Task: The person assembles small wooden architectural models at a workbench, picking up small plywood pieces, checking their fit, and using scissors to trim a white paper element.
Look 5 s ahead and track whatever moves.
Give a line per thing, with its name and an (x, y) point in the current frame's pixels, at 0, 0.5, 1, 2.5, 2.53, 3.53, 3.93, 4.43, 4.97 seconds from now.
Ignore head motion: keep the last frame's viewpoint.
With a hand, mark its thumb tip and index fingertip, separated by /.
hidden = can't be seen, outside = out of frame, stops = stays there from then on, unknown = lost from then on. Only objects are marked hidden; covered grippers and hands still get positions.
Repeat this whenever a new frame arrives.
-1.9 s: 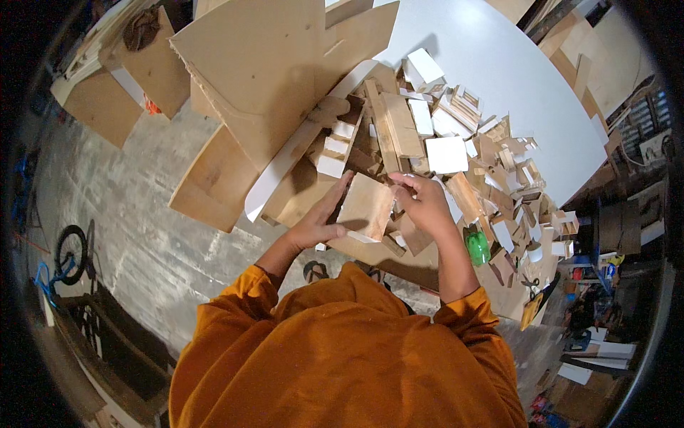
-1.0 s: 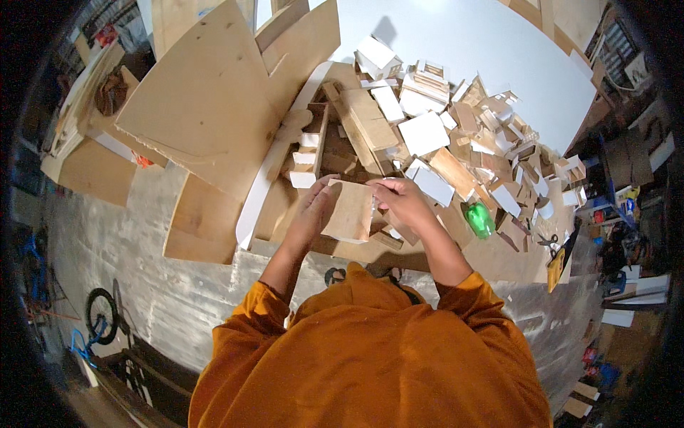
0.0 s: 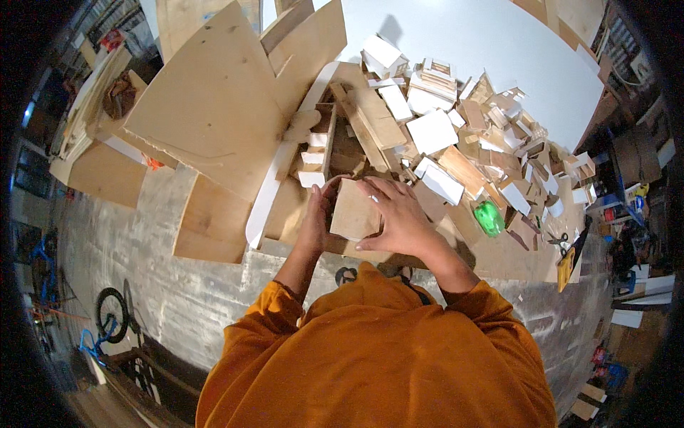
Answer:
left hand: (313, 184)/(345, 177) (323, 184)/(347, 178) (341, 192)/(347, 179) (344, 192)/(349, 182) (344, 192)/(349, 182) (343, 192)/(347, 181) (336, 203)/(334, 175) (373, 252)/(366, 209) (352, 234)/(343, 191)
right hand: (363, 244)/(363, 180) (362, 240)/(369, 182) (362, 241)/(367, 183) (385, 203)/(384, 193) (384, 201)/(383, 193) (376, 196)/(379, 187) (395, 215)/(387, 186) (388, 215)/(386, 198) (385, 211)/(378, 192)

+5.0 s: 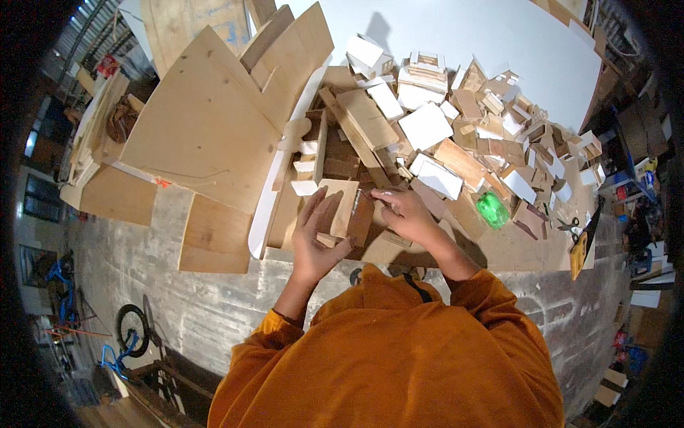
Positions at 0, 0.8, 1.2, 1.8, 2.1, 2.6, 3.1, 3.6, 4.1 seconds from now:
small open plywood box: (342, 211) (352, 242) (350, 232) (337, 235) (338, 234) (337, 233) (346, 233) (340, 234) (338, 234)
left hand: (349, 238)/(336, 196) (315, 224)/(344, 223) (318, 229)/(320, 222) (303, 230)/(307, 207) (307, 228)/(317, 208) (298, 230)/(307, 207) (298, 253)/(310, 227) (323, 229)/(322, 203) (326, 233)/(328, 209)
right hand: (382, 212)/(374, 193) (364, 216)/(364, 206) (361, 217)/(368, 214) (364, 264)/(357, 199) (367, 266)/(362, 206) (367, 255)/(360, 202) (389, 242)/(377, 209) (360, 221)/(352, 191) (340, 217)/(340, 207)

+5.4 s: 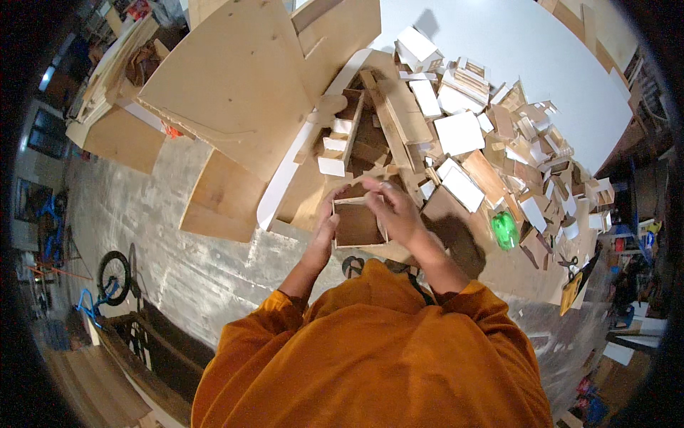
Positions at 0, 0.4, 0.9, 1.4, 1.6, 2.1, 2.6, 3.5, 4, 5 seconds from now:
left hand: (336, 218)/(340, 187) (344, 257)/(336, 194) (344, 250)/(339, 200) (342, 250)/(336, 195) (341, 250)/(335, 193) (351, 250)/(335, 195) stops
right hand: (366, 202)/(368, 181) (385, 256)/(384, 195) (381, 252)/(384, 196) (385, 251)/(386, 197) (388, 249)/(384, 185) (367, 244)/(364, 235) (368, 245)/(369, 244) (368, 246)/(366, 245) (367, 247)/(367, 246) (382, 249)/(375, 182)

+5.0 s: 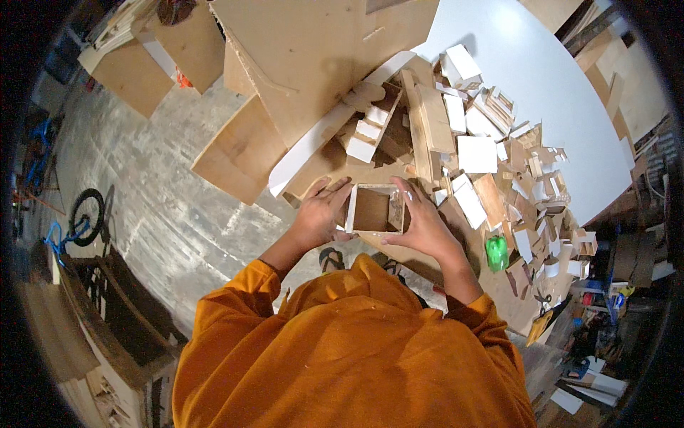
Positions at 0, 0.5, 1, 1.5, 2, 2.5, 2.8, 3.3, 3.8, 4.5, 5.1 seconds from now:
small open plywood box: (375, 210) (375, 210) (374, 207) (372, 207) (372, 208) (368, 215) (355, 214) (351, 209) (346, 205) (350, 199) (350, 200)
left hand: (351, 237)/(349, 183) (344, 242)/(345, 176) (364, 205)/(371, 168) (374, 186)/(379, 177) (334, 239)/(338, 242) (344, 245)/(346, 231) (338, 233)/(332, 222) (320, 225)/(316, 215) (369, 241)/(315, 218) (361, 227)/(316, 210) (362, 228)/(317, 209)
right hand: (385, 242)/(396, 176) (384, 244)/(406, 169) (397, 224)/(405, 203) (408, 198)/(406, 199) (400, 169)/(385, 178) (398, 195)/(394, 211) (389, 217)/(382, 225) (392, 220)/(378, 211) (374, 224)/(366, 221) (371, 219)/(370, 215) (371, 218)/(369, 216)

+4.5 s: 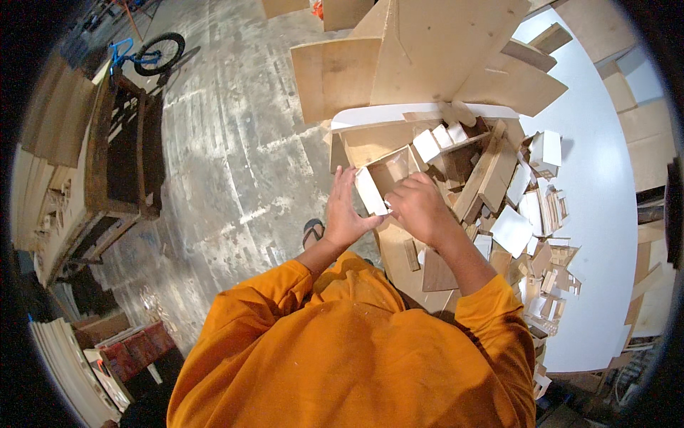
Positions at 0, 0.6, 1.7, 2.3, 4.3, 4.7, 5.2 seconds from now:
small open plywood box: (388, 182) (388, 182) (389, 181) (389, 181) (379, 193) (385, 186) (389, 170)
left hand: (378, 214)/(354, 170) (379, 215)/(356, 170) (379, 214)/(354, 168) (378, 218)/(353, 170) (348, 204)/(353, 198) (347, 199)/(350, 194) (347, 184)/(349, 190)
right hand: (393, 208)/(395, 205) (394, 208)/(394, 205) (391, 207)/(393, 205) (406, 212)/(398, 182) (398, 211)/(399, 200) (404, 206)/(405, 189) (416, 193)/(421, 163)

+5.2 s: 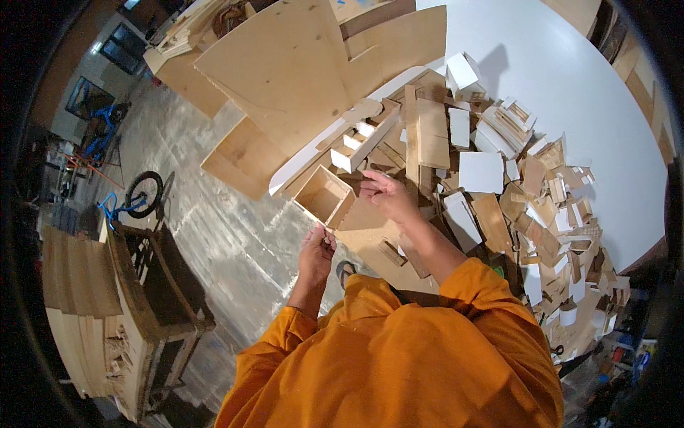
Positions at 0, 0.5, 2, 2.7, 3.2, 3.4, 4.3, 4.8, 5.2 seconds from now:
left hand: (317, 225)/(321, 229) (348, 246)/(340, 243) (350, 254)/(351, 250) (397, 289)/(404, 282) (386, 275)/(391, 273) (394, 284)/(398, 283) (402, 291)/(405, 285) (393, 289)/(390, 279) (392, 288)/(390, 279)
right hand: (372, 198)/(363, 172) (448, 200)/(443, 174) (447, 371)/(460, 354) (568, 358)/(570, 348) (565, 358)/(569, 349) (542, 371)/(547, 363) (510, 324)/(534, 313) (536, 317)/(539, 308) (527, 302)/(534, 288)

